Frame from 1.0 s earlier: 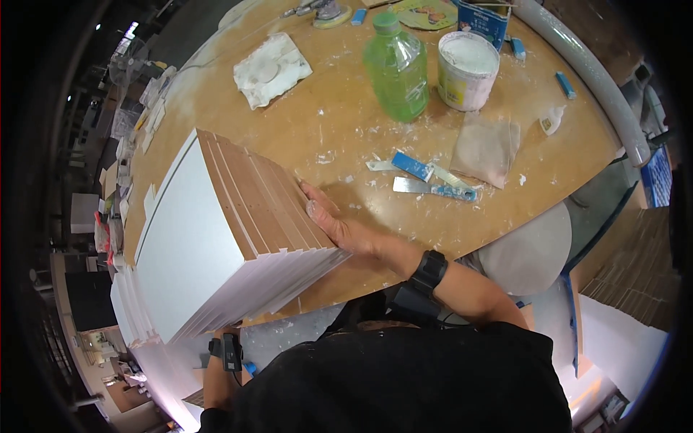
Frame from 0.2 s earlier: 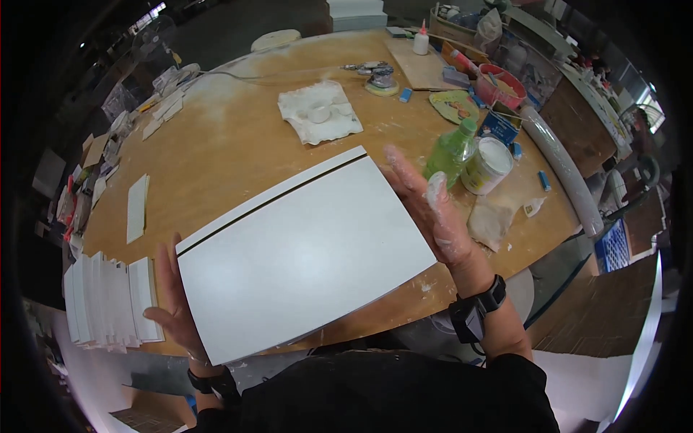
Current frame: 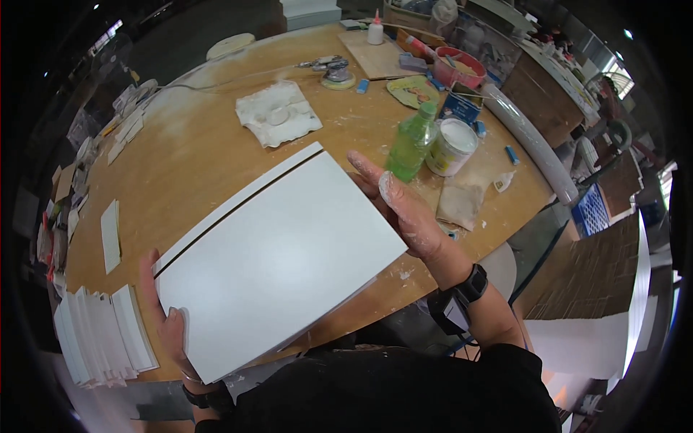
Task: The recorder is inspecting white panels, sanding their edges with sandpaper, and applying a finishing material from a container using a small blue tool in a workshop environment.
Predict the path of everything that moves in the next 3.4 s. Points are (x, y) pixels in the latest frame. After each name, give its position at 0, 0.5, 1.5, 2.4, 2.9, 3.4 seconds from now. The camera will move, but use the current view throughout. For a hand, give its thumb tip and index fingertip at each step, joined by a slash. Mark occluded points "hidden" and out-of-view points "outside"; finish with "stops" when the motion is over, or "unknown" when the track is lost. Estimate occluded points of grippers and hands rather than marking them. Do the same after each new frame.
stack of white panels: (276, 262) (256, 268) (256, 268) (270, 264) (238, 240) (206, 244)
small blue sanding block: (408, 214) (408, 214) (388, 176) hidden hidden hidden
left hand: (177, 311)/(147, 255) (171, 367)/(135, 313) (276, 359)/(268, 351) (289, 347)/(275, 335) (244, 327)/(236, 316) (213, 319)/(203, 314)
right hand: (389, 180)/(356, 158) (455, 226)/(453, 213) (399, 167)/(386, 173) (359, 237)/(342, 241) (327, 234)/(316, 232) (290, 246)/(282, 237)

